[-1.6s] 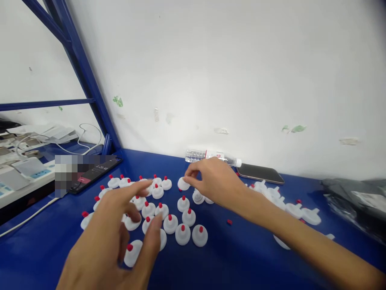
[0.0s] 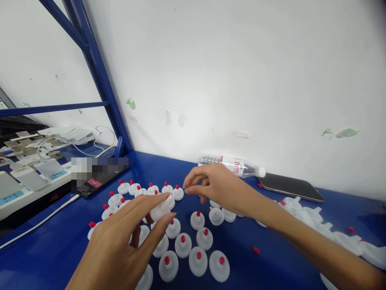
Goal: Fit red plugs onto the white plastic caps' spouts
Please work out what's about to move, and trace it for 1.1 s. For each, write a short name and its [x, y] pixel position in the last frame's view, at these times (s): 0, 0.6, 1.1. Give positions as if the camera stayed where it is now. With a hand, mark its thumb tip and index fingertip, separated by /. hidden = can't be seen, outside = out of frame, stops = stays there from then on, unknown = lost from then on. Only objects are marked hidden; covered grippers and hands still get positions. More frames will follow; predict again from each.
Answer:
white plastic spout cap: [162, 208] [159, 213] [190, 202]
small red plug: [184, 198] [172, 195] hidden
left hand: [173, 213]/[170, 197] [171, 212]/[163, 187] [154, 206]/[156, 187]
right hand: [186, 190]/[185, 191] [160, 213]/[162, 201] [188, 196]/[184, 199]

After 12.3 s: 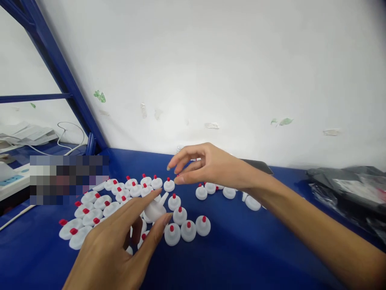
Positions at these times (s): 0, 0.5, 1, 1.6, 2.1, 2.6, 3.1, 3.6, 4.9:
white plastic spout cap: [155, 209] [147, 205] [183, 186] [180, 189] stops
small red plug: [177, 190] [164, 189] [172, 186] [181, 183] stops
white plastic spout cap: [201, 193] [201, 193] [201, 193] [199, 194] [162, 207] [162, 207] [162, 208] [154, 206] [190, 194]
small red plug: [200, 185] [200, 185] [200, 185] [200, 185] [200, 185] [192, 186] [180, 188] [163, 190] [197, 189]
left hand: [168, 215]/[160, 193] [165, 211]/[155, 196] [153, 204]/[149, 179] [155, 208]/[156, 187] [170, 215]/[167, 197] [169, 216]/[165, 192] [171, 215]/[166, 192] [165, 214]/[161, 195] [156, 207]/[154, 177]
right hand: [175, 185]/[168, 174] [156, 203]/[151, 196] [186, 184]/[182, 187] [204, 190]/[203, 192] [178, 183]/[180, 189] [201, 184]/[205, 181] [188, 176]/[188, 177] [162, 205]/[157, 194] [213, 181]/[214, 181]

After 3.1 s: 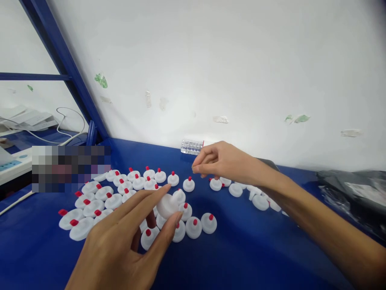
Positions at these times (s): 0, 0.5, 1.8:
white plastic spout cap: [170, 205] [163, 203] [201, 191]
small red plug: [188, 183] [173, 185] [202, 184]
left hand: [179, 212]/[173, 187] [173, 211]/[168, 189] [163, 203]/[161, 170]
right hand: [195, 170]/[195, 171] [172, 201]/[165, 190] [219, 177]/[221, 178]

